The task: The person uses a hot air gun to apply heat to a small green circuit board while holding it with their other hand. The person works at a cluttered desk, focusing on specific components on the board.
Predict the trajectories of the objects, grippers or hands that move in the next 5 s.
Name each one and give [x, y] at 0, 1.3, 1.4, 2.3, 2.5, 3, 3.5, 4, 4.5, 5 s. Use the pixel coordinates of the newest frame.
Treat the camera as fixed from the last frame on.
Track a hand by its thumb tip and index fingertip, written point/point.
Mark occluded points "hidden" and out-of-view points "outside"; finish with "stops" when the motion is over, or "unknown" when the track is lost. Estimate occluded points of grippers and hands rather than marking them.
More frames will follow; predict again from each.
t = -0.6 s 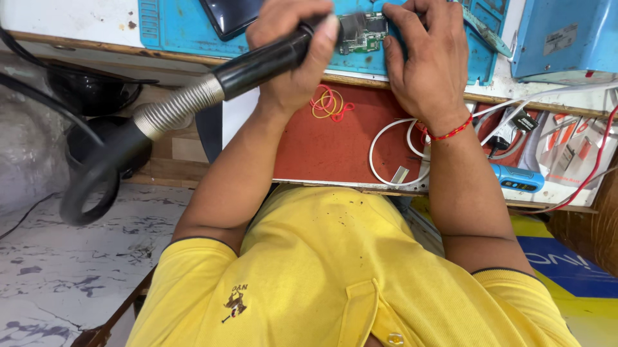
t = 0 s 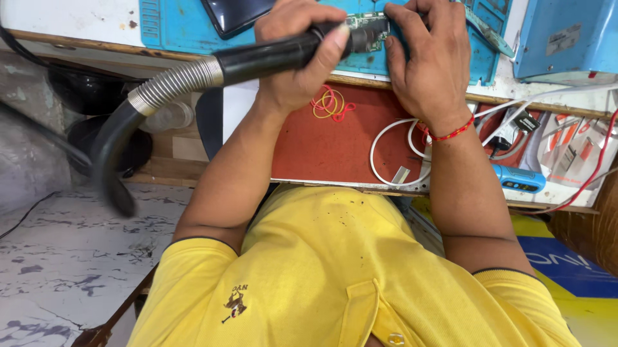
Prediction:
black hot air gun with hose: [270, 58] [261, 55] [275, 62] [267, 57] [262, 56] [274, 60] [275, 65] [268, 65] [251, 64] [246, 61]
left hand: [335, 26]/[329, 13] [331, 18]/[324, 6] [336, 24]/[329, 13] [336, 27]/[329, 13] [334, 22]/[327, 8] [341, 28]/[332, 13] [340, 31]/[332, 15] [340, 26]/[330, 16] [324, 25]/[317, 16] [322, 26]/[317, 17]

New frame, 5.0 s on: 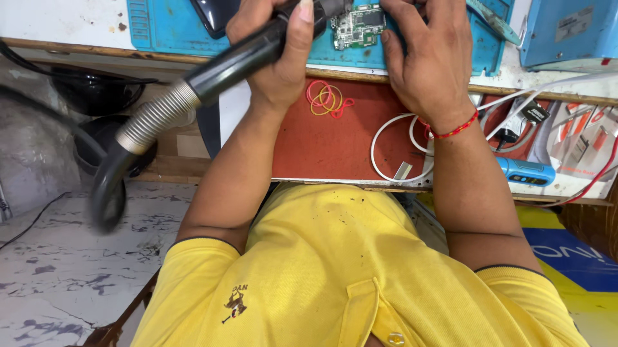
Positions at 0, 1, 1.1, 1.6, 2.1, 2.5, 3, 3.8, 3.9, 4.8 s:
black hot air gun with hose: [243, 58] [263, 58] [259, 65] [255, 57] [251, 56] [255, 57] [264, 64] [344, 71] [340, 70] hidden
left hand: [319, 19]/[314, 9] [328, 20]/[322, 7] [329, 21]/[321, 8] [330, 19]/[322, 5] [326, 20]/[319, 7] [328, 19]/[317, 19] [334, 29]/[327, 19] [362, 85]/[331, 20] [336, 92]/[315, 43] unknown
right hand: [390, 38]/[388, 10] [396, 39]/[392, 6] [395, 38]/[391, 5] [394, 37]/[391, 3] [392, 35]/[391, 7] [394, 35]/[391, 9] [392, 36]/[390, 9] [377, 42]/outside [376, 38]/outside [366, 37]/outside

